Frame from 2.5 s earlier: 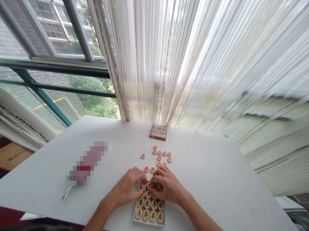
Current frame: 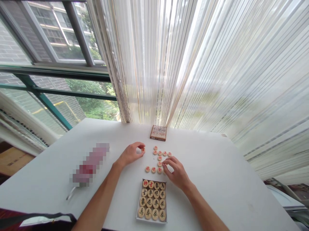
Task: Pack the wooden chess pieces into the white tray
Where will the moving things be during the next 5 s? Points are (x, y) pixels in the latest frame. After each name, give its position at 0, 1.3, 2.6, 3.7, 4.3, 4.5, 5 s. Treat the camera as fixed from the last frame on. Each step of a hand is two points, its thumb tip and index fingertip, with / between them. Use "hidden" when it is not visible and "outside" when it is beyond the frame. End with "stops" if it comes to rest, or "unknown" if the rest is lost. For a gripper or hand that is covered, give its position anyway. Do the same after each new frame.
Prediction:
round wooden chess piece with red 士 character: (143, 150) (149, 152) (154, 157) (155, 161) stops
left hand: (144, 151)/(145, 147) (149, 155)/(151, 150) (154, 162)/(156, 155) (153, 164)/(155, 158) (154, 164)/(154, 162) (154, 164)/(155, 163) (150, 161)/(152, 159)
right hand: (164, 165)/(162, 165) (172, 155)/(171, 156) (156, 163)/(155, 157) (157, 164)/(155, 159) (155, 168)/(152, 162) (154, 168)/(153, 163) (156, 164)/(157, 161)

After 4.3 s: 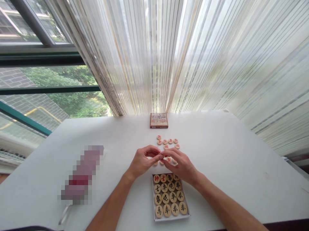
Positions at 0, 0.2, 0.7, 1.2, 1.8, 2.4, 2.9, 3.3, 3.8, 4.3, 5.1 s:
round wooden chess piece with red 士 character: (163, 153) (163, 153) (164, 153) (169, 150) (163, 161) (159, 189) stops
left hand: (163, 156)/(161, 154) (163, 156)/(163, 154) (156, 153)/(158, 151) (156, 159)/(153, 163) (153, 182)/(147, 187) (153, 184)/(149, 188) (153, 185)/(148, 188) (153, 184)/(148, 189) (152, 185)/(147, 189) (152, 183)/(147, 188) (149, 144)/(148, 149)
right hand: (164, 160)/(160, 155) (164, 160)/(161, 155) (165, 156)/(165, 152) (170, 151)/(167, 149) (165, 163)/(161, 162) (163, 192)/(165, 192) (159, 190)/(166, 193) (160, 190)/(165, 193) (160, 190)/(166, 193) (161, 178)/(169, 182) (176, 145)/(181, 146)

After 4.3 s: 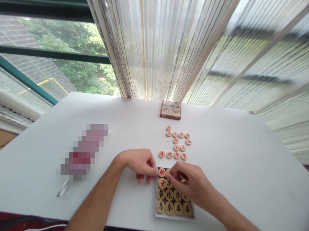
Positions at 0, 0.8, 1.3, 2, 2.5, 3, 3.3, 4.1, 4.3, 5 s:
round wooden chess piece with red 相 character: (188, 142) (188, 142) (190, 143) (179, 150) (178, 149) (175, 148) (175, 148) (175, 148) (175, 149) (177, 147)
left hand: (157, 176)/(151, 180) (158, 134)/(156, 138) (159, 135)/(156, 139) (159, 134)/(156, 139) (169, 145)/(167, 145) (173, 149)/(172, 147) (173, 152)/(173, 146) (173, 152)/(174, 146) (174, 152)/(174, 146) (172, 150)/(173, 146)
right hand: (169, 174)/(178, 181) (189, 141)/(194, 142) (190, 143)/(193, 143) (181, 155)/(177, 150) (179, 154)/(178, 148) (179, 154)/(178, 152) (180, 154)/(178, 153) (178, 154)/(175, 146) (177, 153)/(175, 144) (179, 151)/(178, 146)

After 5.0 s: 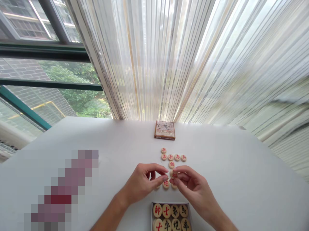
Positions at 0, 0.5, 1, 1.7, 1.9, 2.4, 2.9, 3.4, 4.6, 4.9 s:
left hand: (167, 178)/(168, 173) (168, 180)/(169, 174) (169, 182)/(168, 173) (170, 182)/(169, 173) (170, 181)/(169, 172) (168, 180)/(169, 174) (169, 181)/(169, 173) (170, 180)/(170, 172) (166, 180)/(170, 177) (166, 204)/(171, 200)
right hand: (175, 180)/(173, 173) (175, 177)/(171, 171) (172, 183)/(167, 171) (173, 182)/(171, 172) (174, 183)/(171, 172) (174, 183)/(170, 172) (174, 182)/(171, 171) (175, 182)/(170, 172) (178, 175)/(177, 172) (176, 177)/(177, 169)

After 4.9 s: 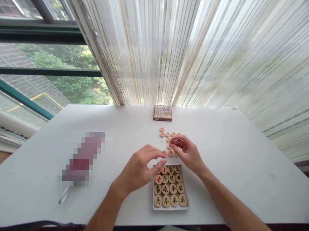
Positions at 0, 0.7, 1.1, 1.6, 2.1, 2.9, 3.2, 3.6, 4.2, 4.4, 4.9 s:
round wooden chess piece with red 相 character: (172, 142) (177, 162) (180, 169) (172, 169) stops
left hand: (163, 162)/(167, 159) (159, 177)/(166, 170) (158, 176)/(165, 169) (157, 176)/(165, 168) (157, 176)/(164, 170) (157, 176)/(165, 169) (157, 176)/(165, 169) (157, 175)/(165, 169) (157, 175)/(165, 168) stops
right hand: (171, 146)/(172, 140) (179, 166)/(178, 164) (180, 174)/(179, 173) (176, 171)/(173, 173) (176, 176)/(172, 173) (176, 175)/(171, 170) (176, 175)/(172, 170) (176, 175)/(172, 170) (182, 170)/(178, 167) (186, 156)/(183, 151) (180, 136)/(178, 133)

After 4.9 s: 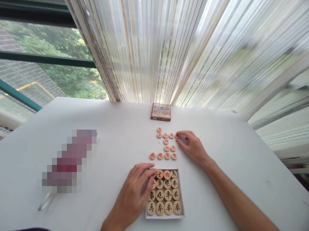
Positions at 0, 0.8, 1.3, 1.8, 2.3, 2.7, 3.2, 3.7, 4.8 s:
round wooden chess piece with red 兵 character: (177, 136) (179, 163) (164, 186) (159, 187) (159, 188) (159, 189) (159, 188) (159, 188) (163, 195)
left hand: (151, 179)/(157, 172) (147, 181)/(153, 177) (153, 191)/(157, 184) (154, 192)/(157, 183) (153, 192)/(158, 183) (153, 192)/(158, 183) (153, 191)/(159, 182) (154, 192)/(159, 182) (158, 200)/(161, 189)
right hand: (178, 138)/(176, 134) (182, 168)/(178, 159) (167, 192)/(164, 181) (164, 195)/(158, 184) (164, 195)/(159, 182) (163, 196)/(159, 184) (163, 194)/(159, 184) (163, 193)/(160, 185) (168, 201)/(163, 193)

